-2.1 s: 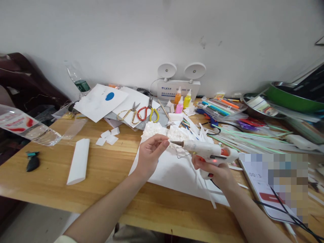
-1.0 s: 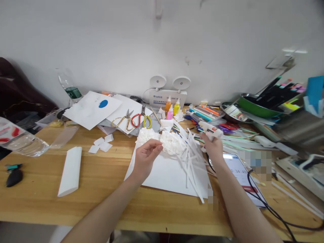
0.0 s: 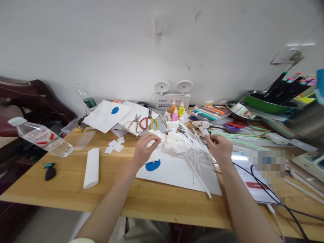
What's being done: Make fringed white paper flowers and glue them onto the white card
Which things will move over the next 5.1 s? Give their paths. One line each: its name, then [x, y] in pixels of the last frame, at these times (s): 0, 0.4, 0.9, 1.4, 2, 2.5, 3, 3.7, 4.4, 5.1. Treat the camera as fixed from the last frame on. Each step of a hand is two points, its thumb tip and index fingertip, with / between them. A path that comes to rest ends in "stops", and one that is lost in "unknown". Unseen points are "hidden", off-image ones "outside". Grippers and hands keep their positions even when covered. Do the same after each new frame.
small rolled white paper flower: [161, 140] hidden hidden hidden hidden [158, 154] [157, 155] [158, 154] [156, 157] hidden
fringed white paper strip: hidden hidden hidden hidden hidden hidden hidden hidden [190, 152] [183, 145]
left hand: [160, 142]/[161, 141] [161, 158]/[163, 161] [160, 158]/[163, 162] [159, 158]/[162, 162] [161, 158]/[160, 162] [162, 156]/[160, 157] [162, 158]/[160, 157] [163, 157]/[161, 158] [148, 149]/[149, 152] [182, 145]/[182, 150]
right hand: [206, 135]/[207, 140] [207, 135]/[208, 140] [210, 134]/[210, 139] [210, 134]/[210, 138] [210, 134]/[210, 138] [209, 134]/[210, 139] [209, 134]/[209, 139] [207, 135]/[208, 140] [185, 149]/[185, 151] [185, 145]/[182, 143]

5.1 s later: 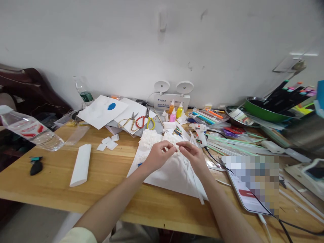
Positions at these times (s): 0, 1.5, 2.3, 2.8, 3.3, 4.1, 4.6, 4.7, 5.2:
fringed white paper strip: [177, 147] [172, 153] [172, 152] stops
left hand: [176, 147]/[176, 153] [170, 153]/[172, 157] [171, 154]/[176, 156] [171, 151]/[173, 152] [170, 150]/[172, 152] [170, 151]/[171, 153] stops
right hand: [179, 148]/[177, 146] [173, 153]/[174, 154] [174, 151]/[172, 150] [175, 150]/[175, 152] [173, 151]/[172, 153] [173, 151]/[173, 154] [173, 152]/[172, 153] [173, 151]/[173, 153] [175, 151]/[173, 150]

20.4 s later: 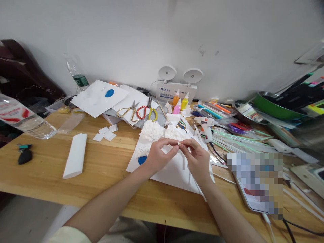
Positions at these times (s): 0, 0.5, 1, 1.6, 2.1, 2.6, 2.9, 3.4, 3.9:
white hot glue gun: [206, 123] [206, 123] [206, 123] [206, 123] [206, 123] [206, 123] [206, 123] [206, 124] [236, 126]
fringed white paper strip: [179, 144] [180, 143] [180, 145] [179, 145] [181, 143] [181, 144] [179, 144] [175, 139] [166, 137]
left hand: [179, 147]/[180, 145] [180, 146]/[180, 147] [179, 147]/[180, 146] [177, 148]/[179, 147] [180, 146]/[180, 144] [181, 146]/[180, 146] [179, 143]/[179, 145] [177, 139]/[175, 140] [165, 137]/[166, 138]
right hand: [180, 145]/[180, 145] [182, 145]/[182, 144] [182, 146]/[179, 142] [182, 147]/[179, 147] [183, 146]/[184, 147] [182, 146]/[182, 147] [182, 147]/[180, 146] [202, 131]/[208, 130] [219, 127]/[223, 126]

